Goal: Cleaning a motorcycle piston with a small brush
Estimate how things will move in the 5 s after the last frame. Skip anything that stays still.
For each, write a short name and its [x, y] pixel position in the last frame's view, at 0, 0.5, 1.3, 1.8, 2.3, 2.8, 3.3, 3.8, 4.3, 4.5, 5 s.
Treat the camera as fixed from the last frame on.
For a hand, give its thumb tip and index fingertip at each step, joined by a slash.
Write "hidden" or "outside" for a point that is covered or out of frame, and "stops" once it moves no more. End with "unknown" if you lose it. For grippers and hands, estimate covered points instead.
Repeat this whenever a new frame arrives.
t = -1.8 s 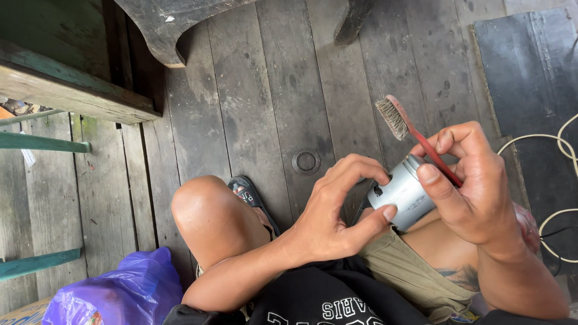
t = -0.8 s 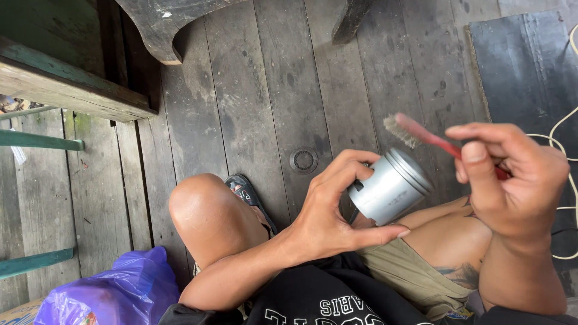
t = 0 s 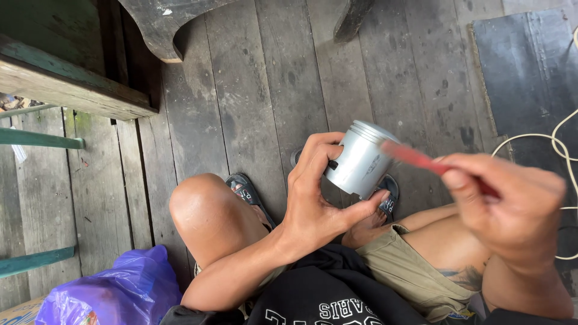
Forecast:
silver motorcycle piston: [362, 159] [361, 157] [365, 159] [400, 195] [407, 201] [389, 212] [363, 182] [345, 169] [347, 174] [349, 174] [355, 173]
small red-handled brush: [438, 168] [428, 184] [405, 205] [412, 150] [414, 157] [395, 169] [414, 174] [390, 204] [427, 170] [425, 171] [408, 181]
left hand: [384, 193]/[349, 161] [383, 190]/[349, 159] [373, 188]/[348, 159] [404, 237]/[381, 191] [402, 227]/[391, 208] [379, 173]/[400, 177] [349, 151]/[390, 173] [324, 139]/[361, 154] [329, 141]/[372, 147] [343, 156]/[369, 148] [377, 188]/[344, 131]
right hand: [449, 171]/[443, 165] [439, 189]/[431, 178] [418, 211]/[408, 193] [414, 218]/[409, 148] [405, 214]/[409, 172] [393, 237]/[385, 173] [427, 182]/[423, 180] [405, 212]/[406, 208] [434, 174]/[439, 170] [431, 177]/[436, 169] [413, 189]/[415, 183]

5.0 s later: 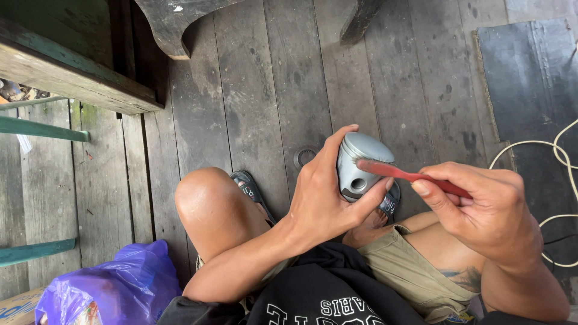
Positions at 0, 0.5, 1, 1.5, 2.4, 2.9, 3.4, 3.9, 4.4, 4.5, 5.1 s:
silver motorcycle piston: [363, 167] [371, 175] [351, 162] [353, 167] [356, 169] [355, 173] [345, 182] [349, 180] [332, 162] [333, 160] [345, 158]
small red-handled brush: [415, 178] [402, 167] [393, 201] [386, 205] [410, 185] [416, 181] [403, 185] [376, 178] [387, 149] [378, 163] [409, 149]
left hand: [385, 182]/[354, 126] [395, 193]/[371, 141] [330, 134]/[374, 147] [335, 139]/[379, 143] [344, 144]/[378, 150] [344, 149]/[382, 149] [326, 153]/[374, 163] [335, 163]/[376, 177] [321, 131]/[362, 143] [319, 131]/[358, 149] [333, 126]/[374, 141]
right hand: [420, 185]/[422, 179] [409, 174]/[409, 174] [402, 206]/[402, 206] [395, 203]/[405, 206] [415, 192]/[421, 198] [421, 185]/[425, 197] [416, 194]/[414, 182] [382, 188]/[395, 184] [395, 159]/[398, 158] [385, 172]/[388, 171] [418, 151]/[413, 158]

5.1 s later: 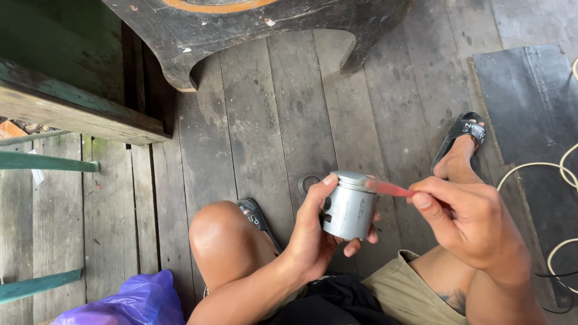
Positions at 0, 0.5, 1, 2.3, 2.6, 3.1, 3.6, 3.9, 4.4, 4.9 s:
silver motorcycle piston: [349, 206] [373, 189] [371, 190] [353, 205] [355, 217] [345, 207] [346, 206] [344, 208] [352, 212] [344, 212]
small red-handled brush: [411, 194] [418, 214] [428, 181] [387, 212] [416, 206] [410, 199] [390, 232] [401, 204] [422, 203] [395, 215]
left hand: [335, 175]/[376, 187] [355, 157]/[401, 168] [355, 161]/[394, 174] [371, 224]/[335, 166] [363, 219]/[363, 182] [320, 199]/[363, 190] [322, 194]/[365, 197] [327, 183]/[372, 201] [336, 188]/[370, 175] [327, 182]/[373, 187]
right hand: [420, 198]/[415, 201] [429, 214]/[419, 217] [438, 184]/[449, 198] [393, 217]/[395, 223] [424, 207]/[416, 219] [416, 203]/[414, 211] [394, 237]/[396, 242] [403, 210]/[403, 215] [422, 205]/[416, 181] [398, 220]/[390, 211]

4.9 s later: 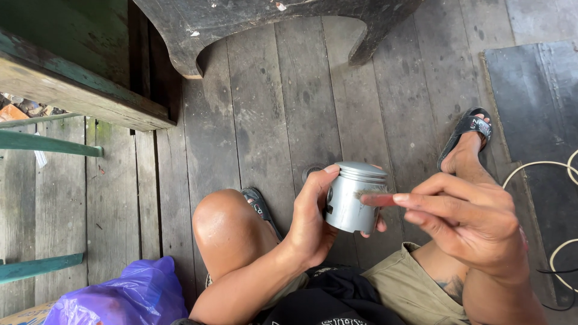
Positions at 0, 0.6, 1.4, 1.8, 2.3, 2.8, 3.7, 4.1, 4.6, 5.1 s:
silver motorcycle piston: [355, 197] [352, 197] [355, 197] [355, 196] [354, 198] [349, 200] [346, 200] [336, 198] [349, 208] [349, 207]
small red-handled brush: [407, 201] [412, 189] [407, 196] [403, 198] [388, 237] [412, 201] [415, 201] [404, 212] [409, 224] [410, 217]
left hand: [339, 166]/[385, 173] [333, 165]/[383, 181] [337, 167]/[379, 184] [337, 166]/[378, 181] [333, 166]/[385, 178] [331, 161]/[375, 193] [323, 156]/[382, 180] [308, 159]/[363, 168] [353, 202]/[365, 176] [354, 194]/[365, 175]
right hand: [411, 206]/[403, 197] [413, 192]/[408, 187] [405, 204]/[401, 196] [405, 206]/[399, 200] [401, 239]/[379, 234] [414, 203]/[410, 198] [417, 206]/[417, 204] [407, 215]/[397, 210] [402, 232]/[391, 222] [411, 223]/[398, 207]

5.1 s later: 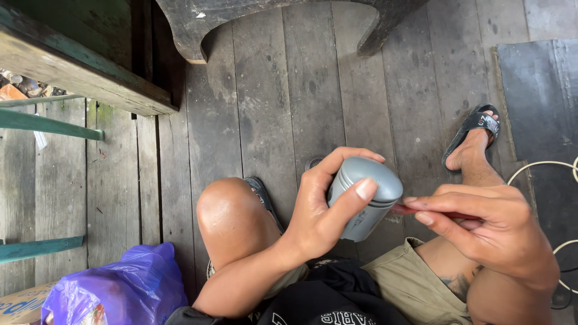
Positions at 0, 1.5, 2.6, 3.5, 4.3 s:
silver motorcycle piston: [363, 198] [370, 192] [363, 202] [371, 184] [380, 190]
small red-handled brush: [422, 211] [426, 189] [440, 195] [424, 198] [416, 218]
left hand: [370, 184]/[380, 166] [364, 150]/[391, 173] [361, 172]/[382, 165] [385, 208]/[351, 132] [392, 205]/[376, 158]
right hand: [422, 217]/[410, 201] [421, 193]/[423, 191] [437, 196]/[439, 192] [422, 199]/[425, 197] [414, 221]/[412, 213]

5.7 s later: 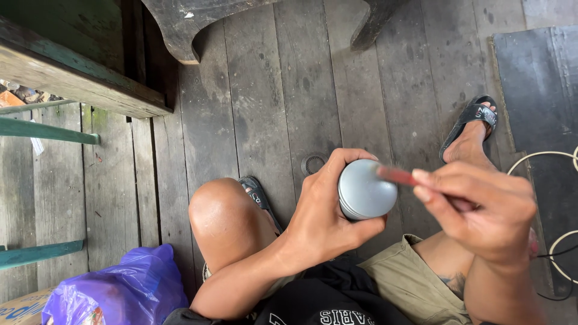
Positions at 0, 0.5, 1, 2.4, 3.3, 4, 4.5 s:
silver motorcycle piston: [367, 190] [364, 206] [358, 201] [363, 206] [353, 203] [360, 207] [360, 203]
small red-handled brush: [424, 184] [423, 199] [413, 194] [420, 199] [403, 231] [409, 221] [394, 233]
left hand: [378, 218]/[373, 162] [392, 215]/[379, 171] [349, 151]/[367, 173] [357, 159]/[375, 179] [342, 155]/[362, 177] [351, 157]/[372, 177] [372, 182]/[382, 175]
right hand: [419, 184]/[420, 177] [423, 200]/[425, 199] [411, 196]/[413, 196] [421, 204]/[421, 198] [407, 234]/[402, 223] [421, 232]/[412, 223] [402, 240]/[392, 228]

